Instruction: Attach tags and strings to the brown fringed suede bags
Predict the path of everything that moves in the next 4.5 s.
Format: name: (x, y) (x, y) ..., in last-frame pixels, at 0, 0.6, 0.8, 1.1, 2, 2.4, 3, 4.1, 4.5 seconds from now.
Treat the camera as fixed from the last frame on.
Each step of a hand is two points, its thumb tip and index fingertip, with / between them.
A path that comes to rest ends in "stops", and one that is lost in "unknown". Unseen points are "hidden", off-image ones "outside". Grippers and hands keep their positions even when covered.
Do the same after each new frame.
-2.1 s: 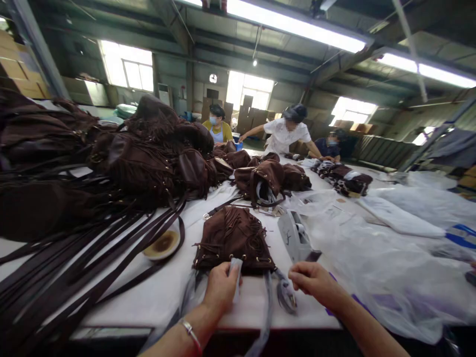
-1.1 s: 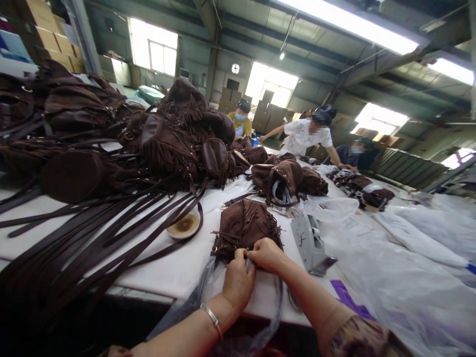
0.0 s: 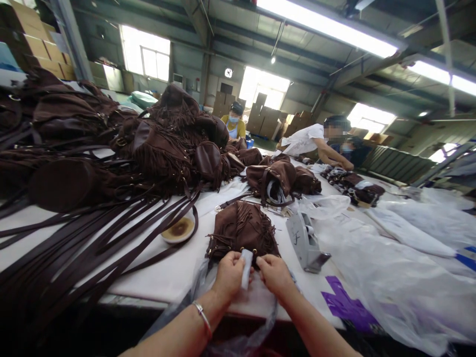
left hand: (245, 258)/(245, 259) (246, 257)/(246, 259) (243, 260)/(249, 265) (249, 275)/(249, 283) (248, 271)/(245, 273) (246, 272)/(243, 272) (246, 271)/(245, 273) (240, 272)/(246, 277) (244, 274)/(247, 271)
right hand: (256, 259)/(257, 269) (249, 255)/(253, 266) (247, 255)/(253, 265) unknown

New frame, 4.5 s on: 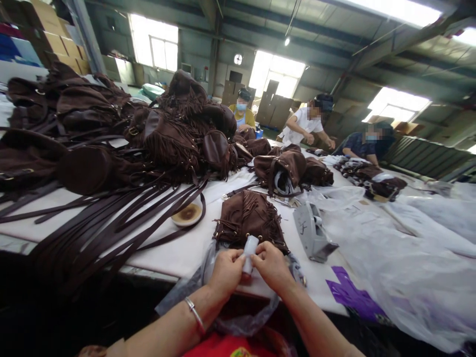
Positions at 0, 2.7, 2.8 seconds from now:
brown fringed suede bag: (249, 220) (265, 185) (265, 185)
small white paper wrap: (249, 254) (263, 196) (263, 196)
long plastic-wrapped bag strap: (249, 325) (247, 260) (243, 268)
left hand: (248, 257)/(251, 254) (256, 298)/(265, 244) (253, 293)/(259, 243)
right hand: (254, 257)/(257, 257) (248, 265)/(246, 266) (251, 272)/(250, 275)

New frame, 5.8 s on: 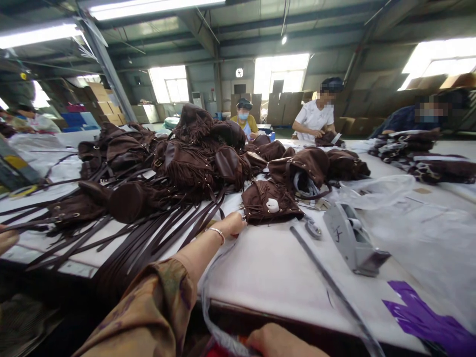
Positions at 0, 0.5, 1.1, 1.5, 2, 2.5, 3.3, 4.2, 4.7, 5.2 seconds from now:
long plastic-wrapped bag strap: (210, 322) (261, 313) (282, 326) (272, 309) (266, 299) (264, 283) (282, 289) (303, 302) (290, 320) (283, 311)
left hand: (246, 224)/(241, 228) (245, 222)/(240, 218) (265, 275)/(269, 255) (225, 275)/(223, 281) (245, 288)/(241, 295) (236, 288)/(242, 268) (269, 293)/(271, 297) (280, 306)/(278, 308) (264, 323)/(260, 317) (204, 261)/(216, 259)

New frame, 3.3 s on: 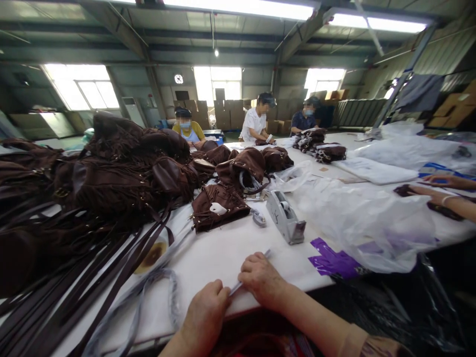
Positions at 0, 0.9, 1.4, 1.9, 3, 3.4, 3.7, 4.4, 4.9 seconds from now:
long plastic-wrapped bag strap: (235, 290) (253, 292) (242, 316) (233, 311) (206, 283) (244, 303) stops
left hand: (223, 299)/(226, 303) (234, 308)/(232, 311) (218, 335)/(214, 331) (144, 301)/(162, 290) (245, 280)/(247, 279) (246, 270)/(245, 274) (250, 270)/(250, 272) stops
right hand: (242, 282)/(245, 284) (279, 279)/(275, 285) unknown

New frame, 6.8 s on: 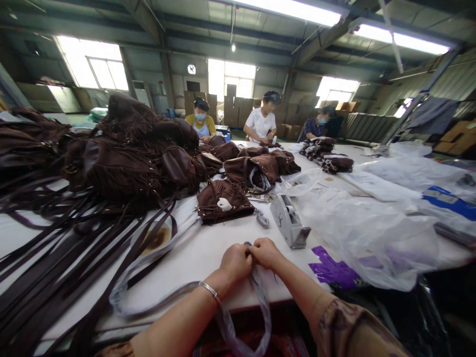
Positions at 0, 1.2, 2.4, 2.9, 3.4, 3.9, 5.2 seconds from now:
long plastic-wrapped bag strap: (257, 281) (254, 266) (243, 269) (238, 268) (236, 250) (234, 252) (232, 250)
left hand: (250, 256)/(252, 259) (262, 279)/(257, 274) (238, 256)/(239, 252) (238, 258)/(238, 257) (230, 257)/(233, 259) stops
right hand: (251, 248)/(253, 256) (251, 251)/(251, 255) (243, 244)/(244, 247) (240, 245)/(242, 248) (241, 247)/(241, 248) (239, 249)/(240, 249) (235, 250)/(238, 251)

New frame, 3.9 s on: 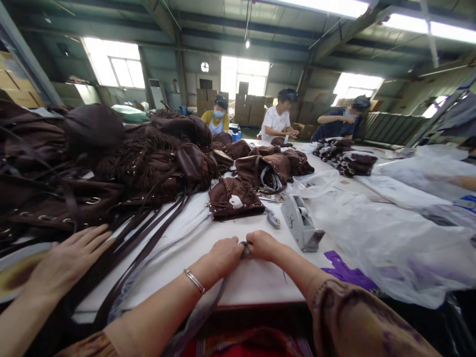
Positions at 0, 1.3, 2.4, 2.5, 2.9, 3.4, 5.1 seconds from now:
long plastic-wrapped bag strap: (245, 249) (243, 248) (246, 258) (247, 259) (251, 262) (252, 262) (248, 255)
right hand: (250, 247)/(250, 247) (246, 247)/(248, 248) (249, 254)/(250, 254) (248, 254)/(249, 253) (252, 258)/(252, 257) (253, 258)/(254, 257) (255, 253)/(256, 252)

